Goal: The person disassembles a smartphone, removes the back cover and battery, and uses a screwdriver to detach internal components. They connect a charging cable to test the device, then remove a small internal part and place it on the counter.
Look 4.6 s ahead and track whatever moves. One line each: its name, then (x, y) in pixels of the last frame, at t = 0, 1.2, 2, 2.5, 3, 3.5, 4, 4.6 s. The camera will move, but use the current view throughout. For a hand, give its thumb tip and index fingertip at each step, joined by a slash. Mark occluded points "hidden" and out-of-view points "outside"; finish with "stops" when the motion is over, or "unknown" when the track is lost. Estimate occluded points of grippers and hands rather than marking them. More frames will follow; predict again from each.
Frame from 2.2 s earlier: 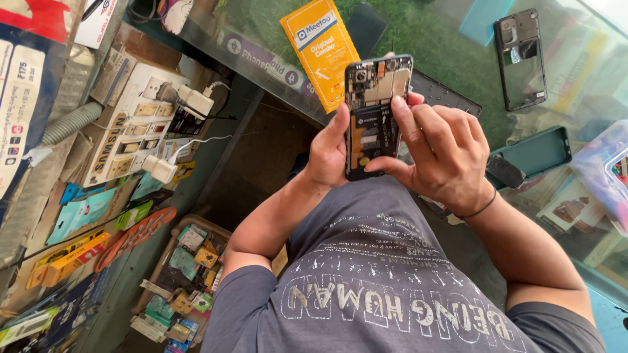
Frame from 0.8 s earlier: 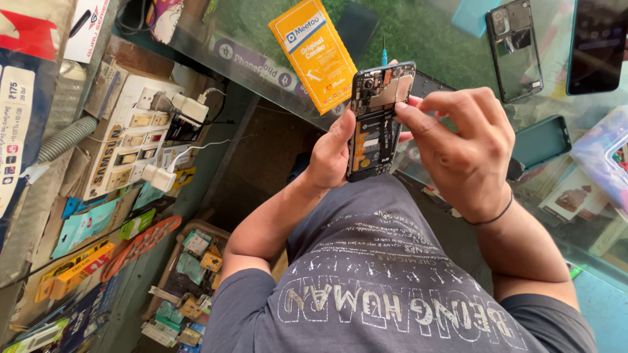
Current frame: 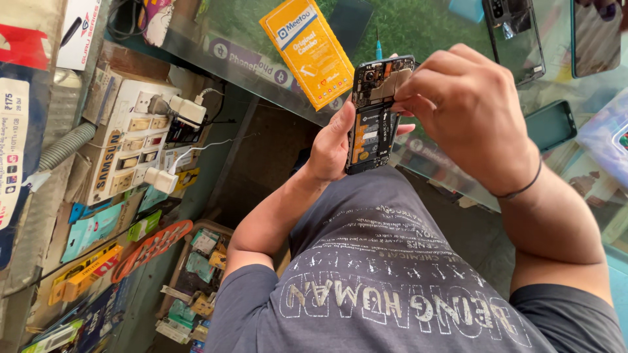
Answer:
opened black smartphone: (377, 116) (379, 95) (346, 82) (381, 36) outside (433, 1) outside outside
charging cable with yellow-wrapped plug: (213, 91) (213, 91) (213, 91) (213, 91) (236, 89) (274, 85) (344, 77) (265, 43)
left hand: (348, 104)/(391, 82) (367, 109)/(401, 68) (341, 87)/(302, 40) (377, 77)/(324, 29) (323, 136)/(320, 122) (248, 100)/(232, 90) (343, 76)/(336, 74) (241, 81)/(209, 54)
right hand: (407, 101)/(408, 100) (405, 117)/(424, 102) (365, 115)/(364, 76) (381, 70)/(394, 44) (407, 27)/(416, 7) (414, 29)/(422, 6) (465, 12)/(481, 4) (478, 2)/outside

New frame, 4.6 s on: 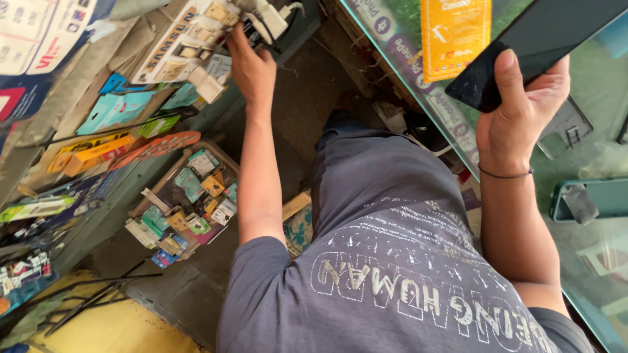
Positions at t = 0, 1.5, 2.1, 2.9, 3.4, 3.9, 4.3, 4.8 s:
opened black smartphone: (535, 44) (592, 109) (587, 133) (591, 139) (558, 99) (507, 88) (509, 89) (533, 89)
charging cable with yellow-wrapped plug: (294, 7) (290, 18) (342, 77) (350, 80) (379, 113) (388, 115) (388, 109) (389, 106)
left hand: (259, 38)/(233, 1) (443, 49)/(441, 35) (432, 62)/(422, 38) (435, 65)/(430, 48) (397, 138)/(403, 130) (481, 165)/(488, 163) (480, 153)/(494, 155) (476, 148)/(496, 147)
right hand: (507, 55)/(530, 39) (597, 100)/(605, 98) (579, 120)/(593, 119) (588, 130)/(597, 126) (584, 79)/(577, 70) (538, 59)/(524, 59) (537, 58)/(525, 61) (572, 63)/(565, 49)

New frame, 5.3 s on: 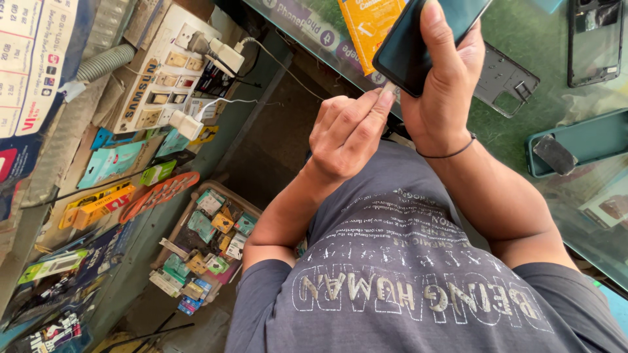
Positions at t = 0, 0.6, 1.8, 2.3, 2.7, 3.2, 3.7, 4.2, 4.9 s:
opened black smartphone: (427, 34) (449, 28) (443, 26) (447, 29) (375, 62) (328, 75) (328, 81) stops
charging cable with yellow-wrapped plug: (299, 81) (384, 118) (392, 117) (396, 109) (318, 57) (416, 109) (413, 122) (409, 131) (262, 32)
left hand: (382, 100)/(386, 90) (383, 104)/(347, 74) (401, 68)/(396, 48) (396, 55)/(397, 31) (414, 103)/(362, 18) (322, 112)/(326, 24) (316, 122)/(332, 29) (318, 132)/(340, 35) (329, 127)/(345, 35)
right hand: (438, 12)/outside (430, 38)/(451, 4) (414, 45)/(429, 18) (422, 36)/(439, 15) (389, 69)/(398, 47) (377, 141)/(444, 63) (398, 107)/(405, 95) (402, 120)/(400, 110) (405, 116)/(402, 109)

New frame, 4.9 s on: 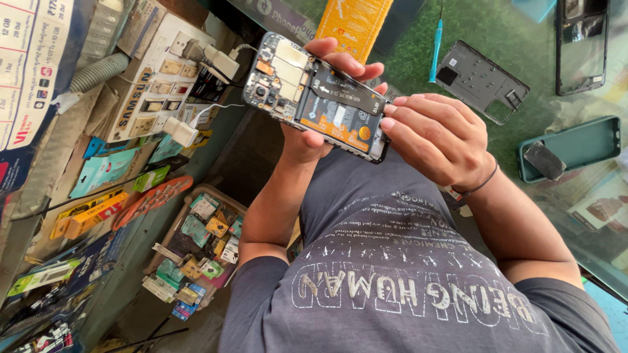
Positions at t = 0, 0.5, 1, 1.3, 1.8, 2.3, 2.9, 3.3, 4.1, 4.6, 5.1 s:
opened black smartphone: (317, 98) (333, 99) (348, 102) (349, 109) (350, 119) (352, 148) (352, 153) (363, 138) (403, 49) (406, 47) (383, 162)
charging cable with yellow-wrapped plug: (245, 47) (255, 51) (264, 56) (265, 59) (269, 62) (268, 65) (269, 65) (267, 57) (369, 111) (368, 110) (262, 55)
left hand: (317, 141)/(329, 47) (345, 143)/(340, 49) (369, 149)/(347, 60) (369, 159)/(347, 68) (361, 175)/(352, 72) (329, 121)/(332, 119) (341, 141)/(334, 138) (344, 120)/(344, 100) (371, 57)/(367, 39) (374, 53)/(373, 35) (360, 129)/(365, 119)
right hand: (393, 126)/(389, 120) (399, 118)/(391, 98) (393, 114)/(389, 90) (395, 114)/(393, 92) (401, 112)/(393, 98) (396, 121)/(395, 110) (390, 129)/(391, 113) (390, 116)/(400, 102) (389, 101)/(399, 95) (388, 98)/(397, 94) (413, 119)/(419, 102)

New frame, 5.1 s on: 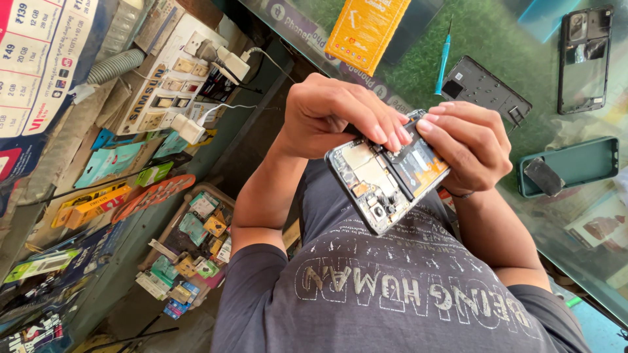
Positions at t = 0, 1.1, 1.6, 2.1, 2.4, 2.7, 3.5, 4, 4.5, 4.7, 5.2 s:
opened black smartphone: (389, 174) (387, 174) (388, 170) (386, 173) (385, 173) (401, 100) (422, 40) (426, 33) (431, 23) stops
charging cable with yellow-wrapped plug: (280, 67) (280, 65) (281, 62) (281, 62) (281, 62) (381, 127) (400, 121) (393, 112) (388, 106) (393, 91) (390, 89)
left hand: (369, 142)/(375, 133) (370, 143)/(369, 147) (370, 141)/(371, 139) (371, 145)/(370, 145) (371, 146)/(368, 144) (389, 98)/(382, 83) (412, 1)/(400, 8) (421, 1)/(408, 5) (385, 62)/(380, 59) (398, 90)/(393, 84) (395, 85)/(394, 84)
right hand: (418, 135)/(425, 119) (412, 139)/(420, 122) (412, 135)/(419, 118) (409, 137)/(417, 120) (408, 135)/(416, 119) (403, 111)/(414, 99) (398, 80)/(398, 65) (396, 73)/(397, 55) (395, 62)/(396, 47) stops

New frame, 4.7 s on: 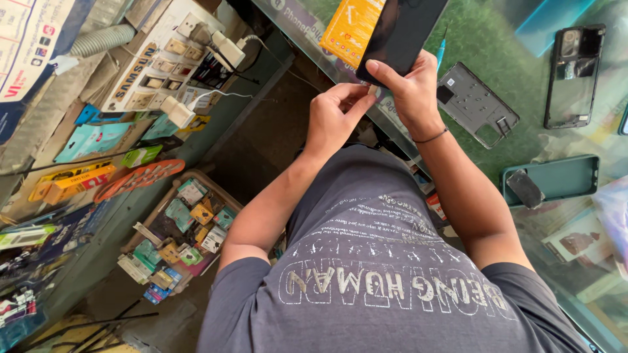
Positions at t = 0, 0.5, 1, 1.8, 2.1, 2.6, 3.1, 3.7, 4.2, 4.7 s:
opened black smartphone: (404, 34) (401, 31) (401, 28) (392, 14) (379, 9) (371, 9) (370, 11) (371, 11) (376, 6) (376, 6)
charging cable with yellow-wrapped plug: (369, 96) (368, 93) (369, 93) (363, 101) stops
left hand: (372, 96)/(369, 89) (372, 91)/(372, 89) (373, 89)/(374, 86) (344, 44)/(331, 9) (341, 50)/(337, 23) (337, 55)/(332, 26) (335, 55)/(329, 27) (338, 51)/(332, 22) (335, 52)/(331, 27) (331, 99)/(334, 87)
right hand: (370, 65)/(374, 56) (369, 65)/(373, 54) (370, 62)/(375, 50) (365, 46)/(373, 30) (357, 45)/(387, 28) (350, 46)/(402, 18) (351, 45)/(402, 22) (389, 33)/(403, 25) (404, 43)/(406, 33) (384, 108)/(378, 109)

